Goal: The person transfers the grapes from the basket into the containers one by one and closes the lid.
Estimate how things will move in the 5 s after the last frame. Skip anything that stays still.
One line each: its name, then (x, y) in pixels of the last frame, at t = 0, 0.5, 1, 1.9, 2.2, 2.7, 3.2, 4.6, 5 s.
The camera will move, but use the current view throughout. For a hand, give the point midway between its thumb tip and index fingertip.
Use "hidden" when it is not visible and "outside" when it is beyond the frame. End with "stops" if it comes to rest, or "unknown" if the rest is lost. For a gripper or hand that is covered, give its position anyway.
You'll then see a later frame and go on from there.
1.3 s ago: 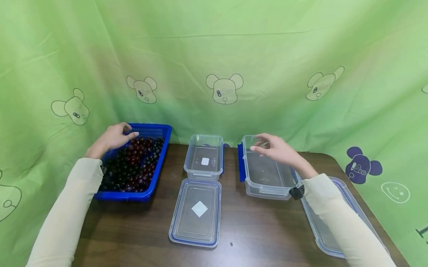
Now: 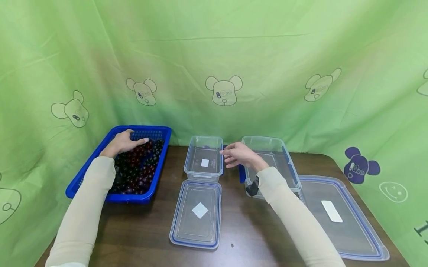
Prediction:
red grape bunch: (137, 155) (137, 155) (137, 155) (142, 152) (144, 152) (142, 152) (142, 150) (164, 125) (179, 123)
left hand: (151, 135) (152, 142) (155, 151) (155, 156) (156, 156) (153, 152) (152, 149) (173, 120) (187, 118)

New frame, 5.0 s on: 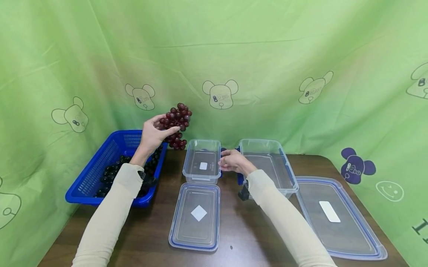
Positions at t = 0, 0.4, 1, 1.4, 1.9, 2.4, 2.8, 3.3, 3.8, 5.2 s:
red grape bunch: (176, 125) (190, 127) (199, 140) (203, 147) (207, 155) (210, 161) stops
left hand: (185, 121) (199, 122) (211, 133) (215, 141) (219, 150) (223, 155) (223, 154) (224, 156) (225, 156) (207, 133)

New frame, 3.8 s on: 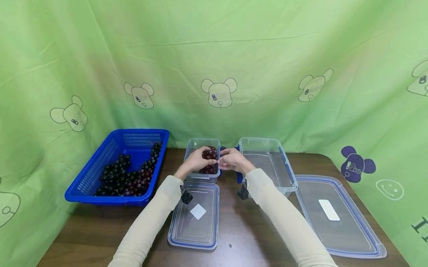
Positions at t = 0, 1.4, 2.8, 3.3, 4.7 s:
left hand: (224, 154) (206, 132) (167, 131) (164, 144) (169, 153)

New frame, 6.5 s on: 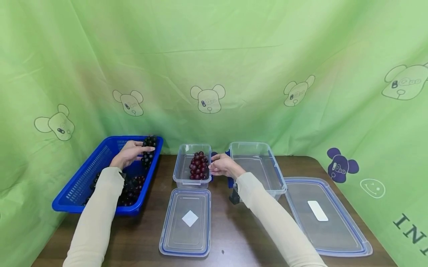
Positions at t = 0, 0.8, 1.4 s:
small black grape bunch: (148, 151) (153, 137) (172, 137)
left hand: (159, 145) (162, 130) (182, 131)

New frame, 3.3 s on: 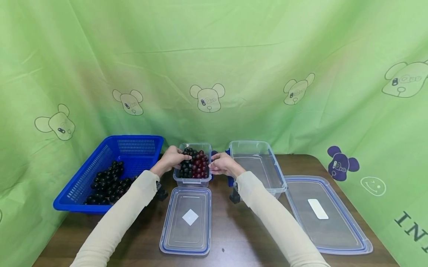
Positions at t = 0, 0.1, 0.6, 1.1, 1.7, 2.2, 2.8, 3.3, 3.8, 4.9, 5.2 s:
left hand: (201, 158) (200, 159) (198, 159) (197, 157) (186, 138) (164, 140) (143, 148) (136, 154) (131, 159) (127, 168) (128, 169)
right hand: (222, 163) (222, 163) (222, 162) (222, 163) (222, 164) (229, 155) (268, 146) (285, 148) (285, 156) (284, 161) (284, 161)

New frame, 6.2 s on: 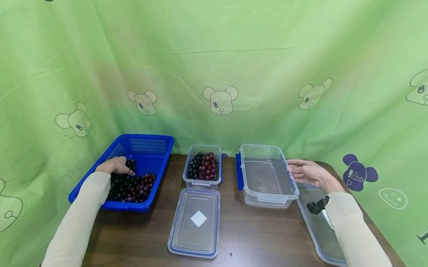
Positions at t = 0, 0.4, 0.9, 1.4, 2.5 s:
large black grape bunch: (121, 177) (122, 177) (124, 170) (127, 160) (156, 138)
left hand: (141, 168) (142, 171) (143, 159) (143, 149) (170, 126)

